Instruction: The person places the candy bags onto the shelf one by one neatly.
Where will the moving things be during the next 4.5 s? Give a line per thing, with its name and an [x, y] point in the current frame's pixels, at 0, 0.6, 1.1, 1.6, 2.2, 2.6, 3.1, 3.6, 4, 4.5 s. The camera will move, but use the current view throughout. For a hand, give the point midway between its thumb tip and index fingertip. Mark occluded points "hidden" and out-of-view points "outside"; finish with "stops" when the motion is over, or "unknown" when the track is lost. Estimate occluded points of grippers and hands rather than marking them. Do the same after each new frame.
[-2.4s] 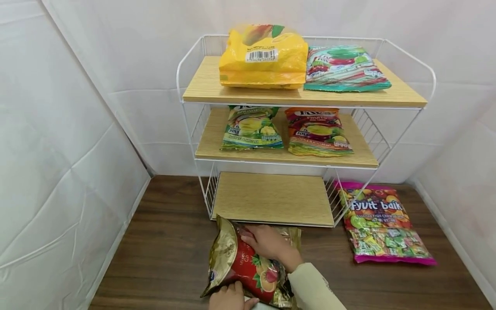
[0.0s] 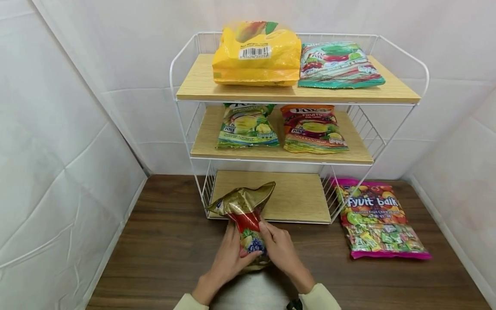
gold and red fruit candy bag: [250, 231] [246, 227] [248, 230] [248, 230] [249, 225] [250, 219] [249, 215] [245, 210] [243, 208] [243, 205]
left hand: [252, 230] [247, 223] [239, 236] [232, 249] [233, 239] [232, 230] [230, 225] [227, 221] [225, 220] [226, 217]
right hand: [260, 220] [259, 218] [264, 235] [269, 245] [269, 238] [268, 231] [267, 224] [261, 218] [258, 214] [259, 210]

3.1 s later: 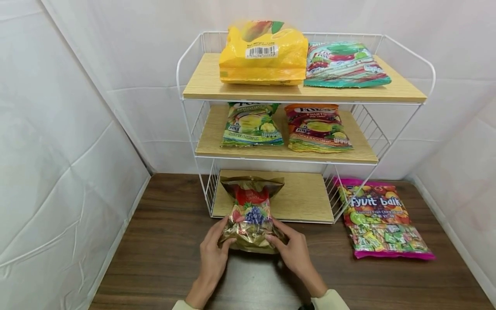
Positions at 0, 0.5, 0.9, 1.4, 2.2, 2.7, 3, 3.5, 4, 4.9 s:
gold and red fruit candy bag: [253, 214] [249, 209] [247, 207] [247, 204] stops
left hand: [233, 224] [230, 220] [229, 219] [230, 216] [237, 224] [240, 224] [240, 221] [241, 224] [241, 237] [240, 246]
right hand: [270, 223] [265, 217] [261, 213] [263, 210] [260, 224] [259, 228] [258, 221] [256, 232] [256, 247] [258, 248]

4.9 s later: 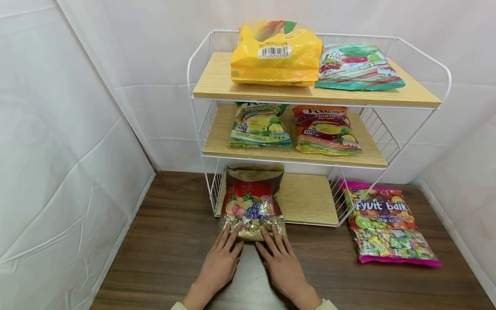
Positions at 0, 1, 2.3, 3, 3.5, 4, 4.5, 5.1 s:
left hand: [244, 246] [243, 223] [248, 230] [247, 229] [245, 231] [256, 234] [279, 244] [296, 252]
right hand: [262, 249] [261, 230] [259, 222] [256, 229] [256, 230] [270, 229] [318, 234] [360, 232]

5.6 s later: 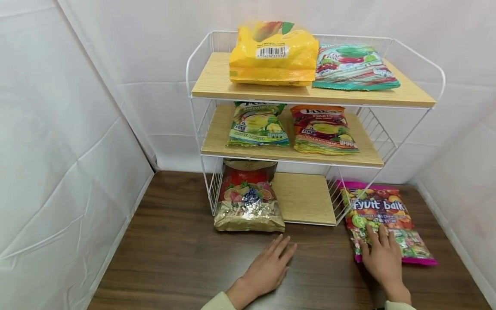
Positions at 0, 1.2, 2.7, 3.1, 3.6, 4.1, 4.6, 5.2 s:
pink fruit ball candy bag: [381, 222] [371, 237] [362, 256] [356, 257] [350, 261] [344, 262] [339, 266] [330, 268]
left hand: [293, 253] [304, 257] [327, 257] [323, 259] [311, 259] [312, 261] [304, 260] [293, 261]
right hand: [362, 230] [346, 239] [344, 232] [345, 234] [342, 237] [340, 240] [334, 244] [325, 248]

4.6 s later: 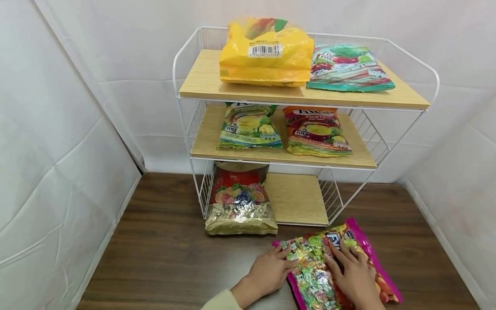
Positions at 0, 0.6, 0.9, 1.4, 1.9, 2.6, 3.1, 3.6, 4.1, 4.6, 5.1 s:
pink fruit ball candy bag: [332, 269] [324, 272] [317, 273] [307, 273] [303, 273] [302, 274] [304, 275] [302, 275] [301, 274] [298, 273] [296, 270]
left hand: [298, 262] [287, 264] [281, 265] [271, 264] [267, 264] [285, 253] [304, 241] [305, 239] [303, 242] [300, 244] [296, 241]
right hand: [327, 245] [318, 249] [312, 250] [303, 251] [299, 252] [308, 272] [313, 283] [315, 282] [315, 280] [317, 273] [322, 272]

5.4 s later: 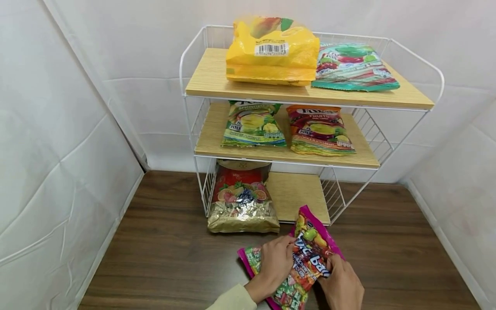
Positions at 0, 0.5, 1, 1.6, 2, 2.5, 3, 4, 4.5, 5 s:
pink fruit ball candy bag: [298, 264] [295, 256] [298, 248] [300, 244] [301, 245] [300, 246] [299, 244] [301, 234] [302, 227] [299, 218]
left hand: [295, 237] [290, 231] [286, 227] [286, 228] [286, 234] [283, 242] [282, 245] [291, 238] [294, 232] [292, 222]
right hand: [323, 269] [322, 253] [324, 238] [322, 234] [318, 238] [321, 255] [314, 257] [310, 245] [312, 240] [310, 230]

